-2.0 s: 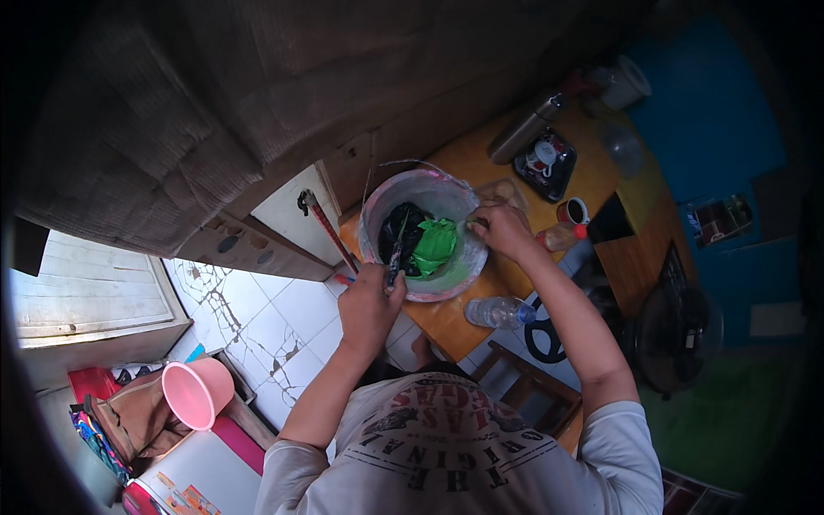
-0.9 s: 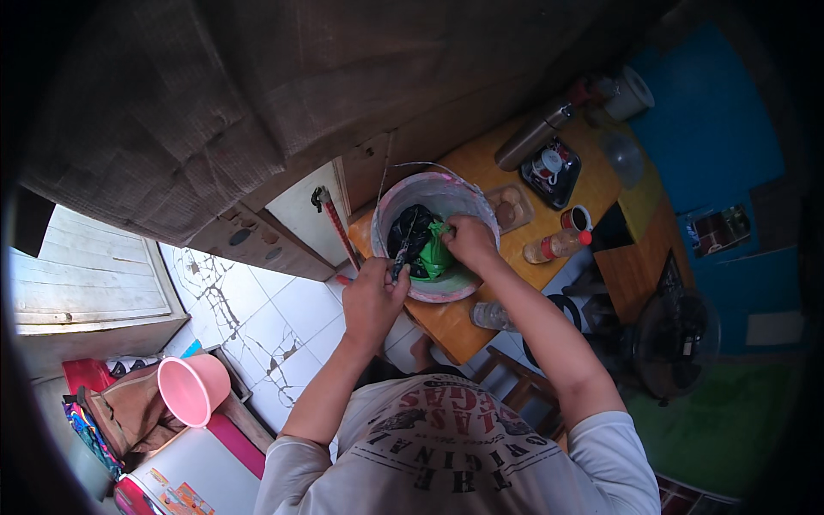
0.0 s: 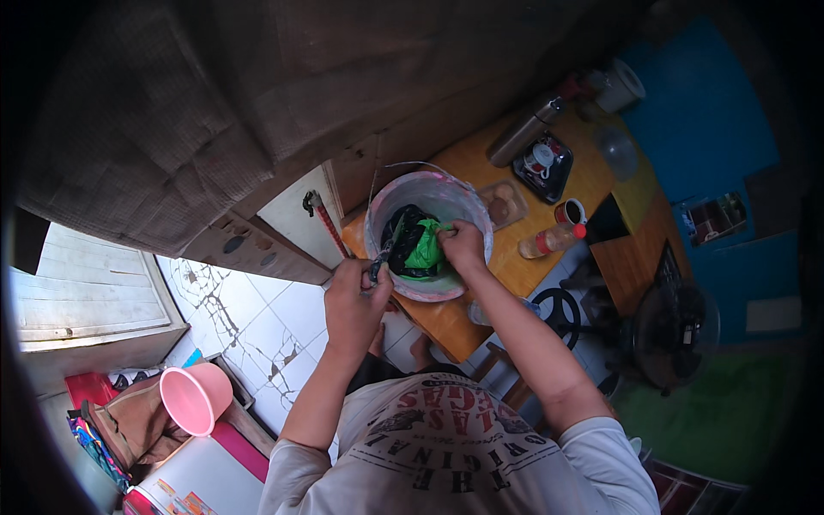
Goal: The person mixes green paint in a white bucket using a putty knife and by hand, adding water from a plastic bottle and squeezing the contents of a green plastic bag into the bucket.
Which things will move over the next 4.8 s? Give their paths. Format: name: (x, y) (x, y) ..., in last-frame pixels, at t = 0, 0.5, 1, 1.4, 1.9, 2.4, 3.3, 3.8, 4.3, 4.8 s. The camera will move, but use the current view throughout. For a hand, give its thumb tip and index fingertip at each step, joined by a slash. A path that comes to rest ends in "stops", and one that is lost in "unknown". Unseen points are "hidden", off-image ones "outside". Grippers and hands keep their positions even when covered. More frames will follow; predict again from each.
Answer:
putty knife with dark handle: (385, 254) (390, 255) (403, 249) (471, 280) (619, 415) (597, 496) (622, 514) (631, 496) (639, 485) (639, 486)
green plastic bag: (425, 247) (433, 248) (445, 249) (445, 249) (445, 249) (445, 249) hidden hidden hidden hidden
clear plastic water bottle with blue neck: (480, 313) (480, 313) (480, 313) (480, 313) (492, 304) (479, 274) (613, 438) (617, 441) (613, 447) (614, 447)
left hand: (385, 271)/(372, 269) (388, 275)/(375, 271) (405, 290)/(392, 282) (448, 346)/(439, 323) (498, 330)/(487, 276) (489, 286)/(489, 256) (605, 453)/(622, 438) (614, 456)/(626, 440) stops
right hand: (439, 232)/(442, 229) (460, 247)/(463, 241) (411, 292)/(410, 256) (457, 322)/(480, 295) (608, 452)/(625, 439) outside/(593, 513) outside outside/(627, 513) (633, 506)/(638, 499) (632, 506)/(637, 499)

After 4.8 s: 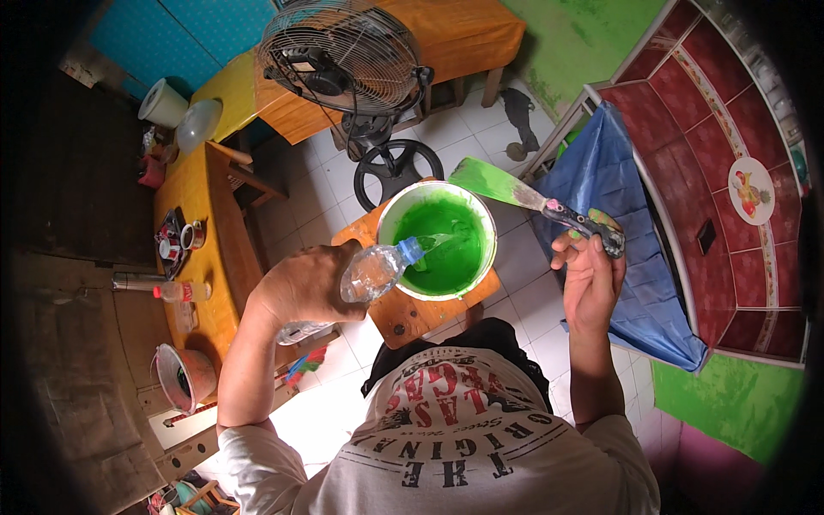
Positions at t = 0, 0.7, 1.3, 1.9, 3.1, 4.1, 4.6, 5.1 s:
putty knife with dark handle: (543, 203) (540, 213) (540, 211) (541, 206) (533, 185) (478, 236) (472, 243) (488, 242)
clear plastic water bottle with blue neck: (357, 282) (360, 286) (361, 285) (356, 287) (199, 371) (205, 374) stops
left hand: (360, 310)/(350, 257) (362, 315)/(356, 254) (364, 313)/(357, 256) (371, 313)/(366, 249) (208, 357)/(192, 365) (241, 336)/(243, 342) (406, 270)/(386, 252) (400, 248)/(384, 238)
right hand: (595, 238)/(591, 212) (594, 248)/(589, 221) (594, 248)/(589, 222) (596, 242)/(588, 214) (575, 217)/(572, 198) (493, 246)/(498, 230) (486, 256)/(492, 232) (500, 253)/(508, 231)

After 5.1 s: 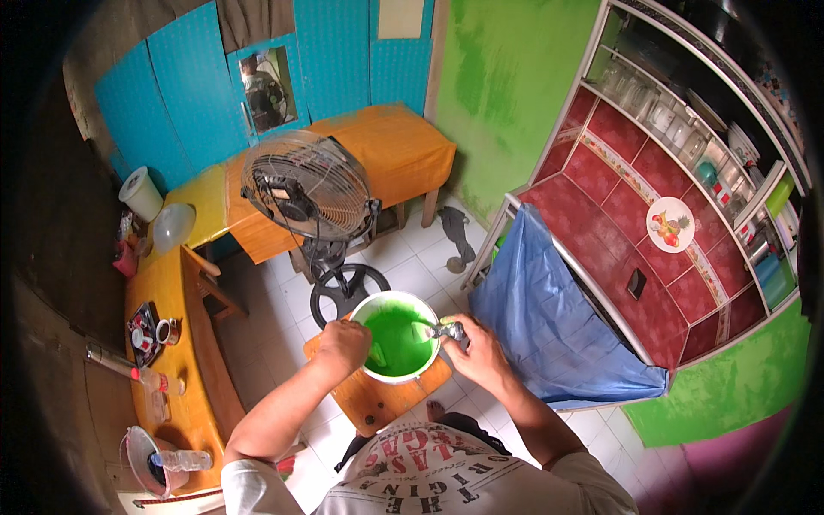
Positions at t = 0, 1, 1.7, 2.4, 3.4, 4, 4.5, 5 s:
putty knife with dark handle: (435, 331) (411, 347) (397, 344) (395, 347) (412, 343) (405, 342) (394, 344) (396, 337)
left hand: (365, 349)/(351, 342) (366, 334)/(363, 327) stops
right hand: (445, 337)/(449, 320) (416, 345)/(417, 332) (401, 345)/(403, 335) (401, 353)/(401, 343) (414, 344)/(418, 333) (408, 344)/(409, 334) (401, 349)/(399, 336) (399, 342)/(401, 332)

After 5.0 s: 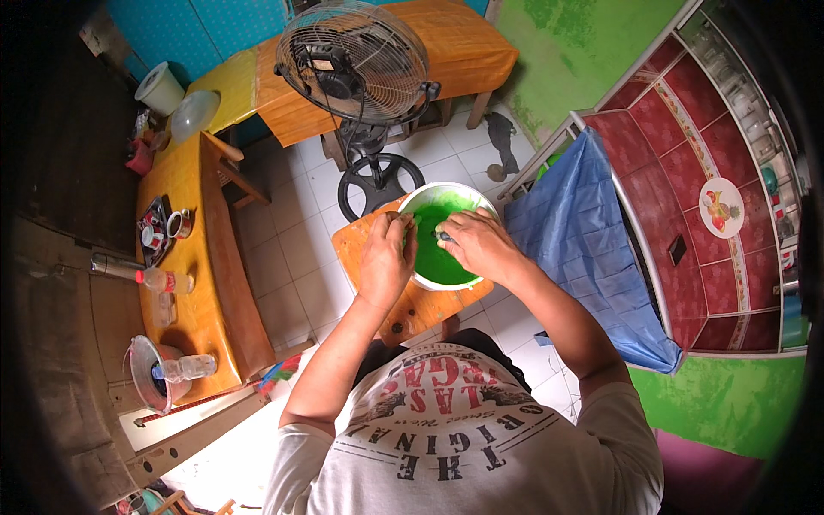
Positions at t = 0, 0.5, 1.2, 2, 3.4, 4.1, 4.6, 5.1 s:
putty knife with dark handle: (442, 237) (444, 231) (437, 253) (461, 245) (456, 221) (459, 223) (467, 249) (449, 251)
right hand: (445, 244)/(448, 232) (448, 236)/(452, 226) (443, 261)/(440, 249) (465, 246)/(469, 235) (456, 229)/(462, 221) (465, 231)/(468, 221) (477, 255)/(482, 247) (459, 257)/(465, 245)

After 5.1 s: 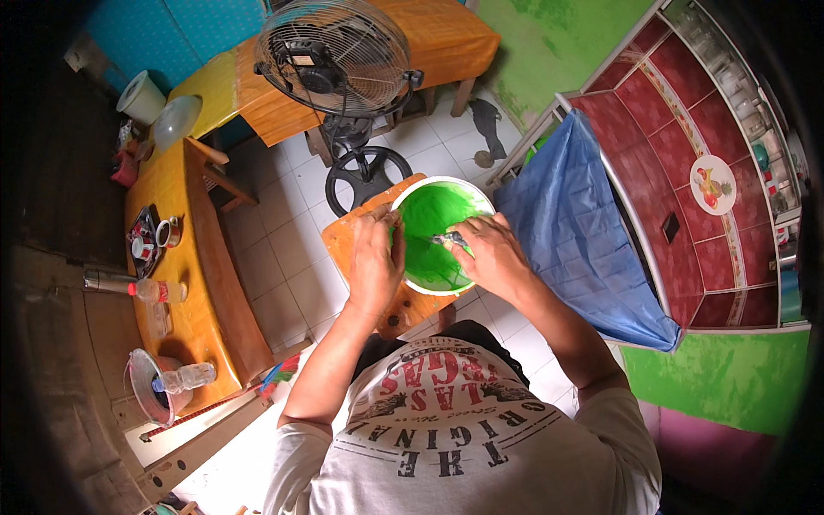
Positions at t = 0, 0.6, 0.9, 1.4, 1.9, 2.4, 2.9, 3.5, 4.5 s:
putty knife with dark handle: (440, 239) (443, 259) (442, 223) (455, 262) (450, 255) (458, 229) (452, 226) (453, 229) (437, 270)
white bucket of green paint: (442, 236) (443, 236) (442, 236) (443, 238) (443, 240) (442, 245) (439, 251) (444, 252) (454, 258)
left hand: (399, 230)/(395, 214) (399, 233)/(394, 216) (399, 234)/(394, 217) (397, 234)/(392, 218) (399, 237)/(394, 220) (402, 243)/(397, 226) (400, 249)/(395, 232) (403, 250)/(399, 233) (416, 242)/(415, 228)
right hand: (451, 245)/(456, 232) (454, 265)/(446, 247) (458, 243)/(448, 222) (465, 271)/(457, 254) (458, 264)/(460, 247) (466, 254)/(465, 232) (459, 258)/(457, 230) (463, 256)/(460, 233) (442, 284)/(450, 270)

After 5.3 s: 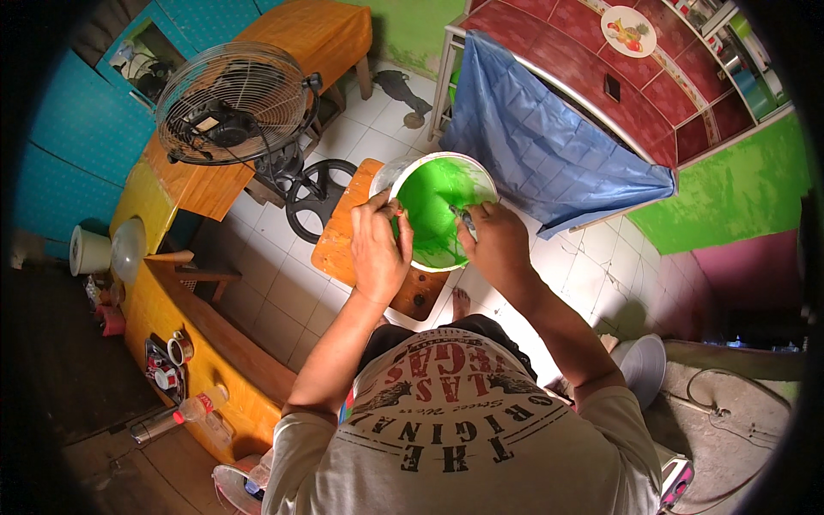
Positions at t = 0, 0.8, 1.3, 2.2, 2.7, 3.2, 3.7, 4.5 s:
putty knife with dark handle: (460, 215) (444, 230) (463, 201) (445, 223) (455, 207) (434, 229) stops
right hand: (459, 225)/(469, 213) (451, 236)/(460, 224) (461, 213)/(469, 200) (445, 228)/(454, 219) (450, 220)/(459, 210) (431, 239)/(438, 223) (439, 236)/(448, 225) (435, 237)/(444, 227)

